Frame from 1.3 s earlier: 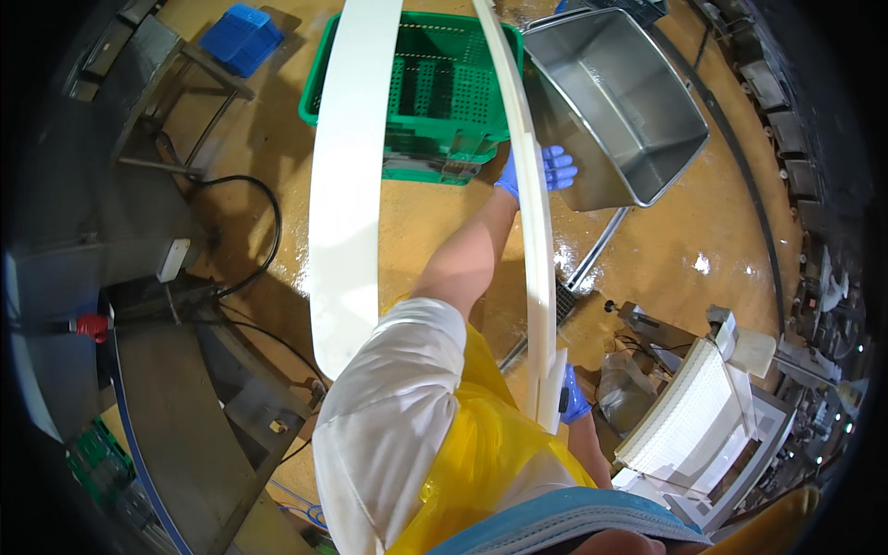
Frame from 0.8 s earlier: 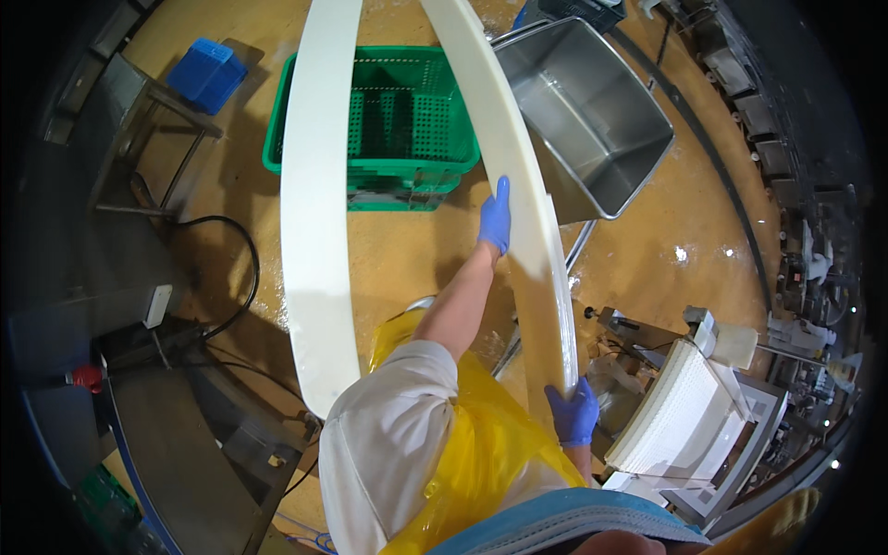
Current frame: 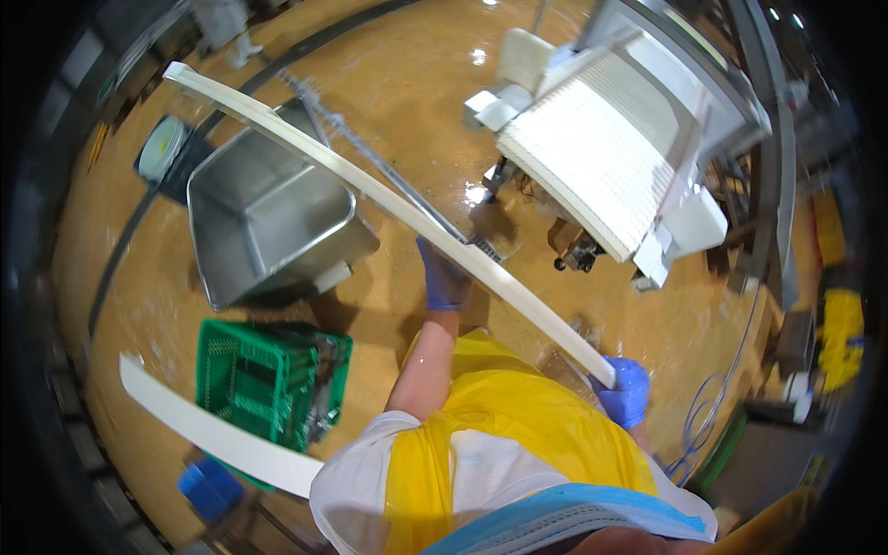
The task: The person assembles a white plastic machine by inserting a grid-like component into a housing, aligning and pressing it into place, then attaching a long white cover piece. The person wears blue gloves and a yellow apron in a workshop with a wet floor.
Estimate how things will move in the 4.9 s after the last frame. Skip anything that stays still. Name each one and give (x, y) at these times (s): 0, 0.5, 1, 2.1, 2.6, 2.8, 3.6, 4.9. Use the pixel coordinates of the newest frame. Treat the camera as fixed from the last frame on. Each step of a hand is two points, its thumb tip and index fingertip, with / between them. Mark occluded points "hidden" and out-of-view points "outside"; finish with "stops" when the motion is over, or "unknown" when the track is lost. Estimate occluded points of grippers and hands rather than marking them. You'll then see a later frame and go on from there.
long white plastic guide rail with black knob: (413, 218) (543, 190) (608, 263) (675, 161) (686, 162) (686, 167) (689, 172) (692, 155)
left hand: (414, 239)/(444, 224) (546, 238)/(573, 247) (581, 393)/(597, 410) (666, 239)/(654, 196) (692, 178)/(681, 145) (696, 181)/(687, 147) (701, 187)/(695, 143) (692, 154)/(691, 146)
right hand: (591, 380)/(606, 362) (584, 464)/(609, 467) outside (614, 262)/(632, 275) (618, 244)/(665, 259) (638, 237)/(661, 256) (639, 232)/(665, 254) (628, 223)/(656, 230)

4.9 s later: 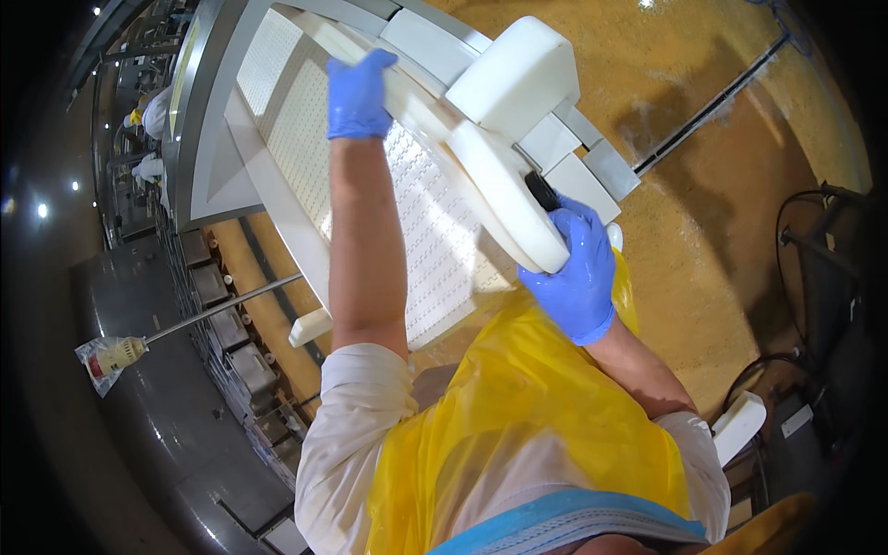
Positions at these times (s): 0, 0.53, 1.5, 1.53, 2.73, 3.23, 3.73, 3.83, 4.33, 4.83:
long white plastic guide rail with black knob: (382, 86) (379, 86) (387, 106) (390, 105) (391, 117) (416, 75) (395, 61) (404, 56) (606, 348) (606, 348)
left hand: (380, 56)/(366, 49) (380, 54)/(367, 46) (390, 78)/(378, 62) (391, 81)/(380, 66) (383, 86)/(377, 76) (407, 48)/(396, 43) (395, 46)/(368, 51) (384, 52)/(369, 50) (700, 346)/(765, 316) (677, 447)/(688, 446)
right hand: (531, 264)/(547, 219) (513, 260)/(526, 214) (530, 263)/(548, 244) (533, 267)/(549, 248) (553, 287)/(555, 265) (558, 256)/(574, 211) (546, 277)/(586, 199) (560, 278)/(603, 190) (641, 376)/(661, 368) (620, 467)/(623, 465)

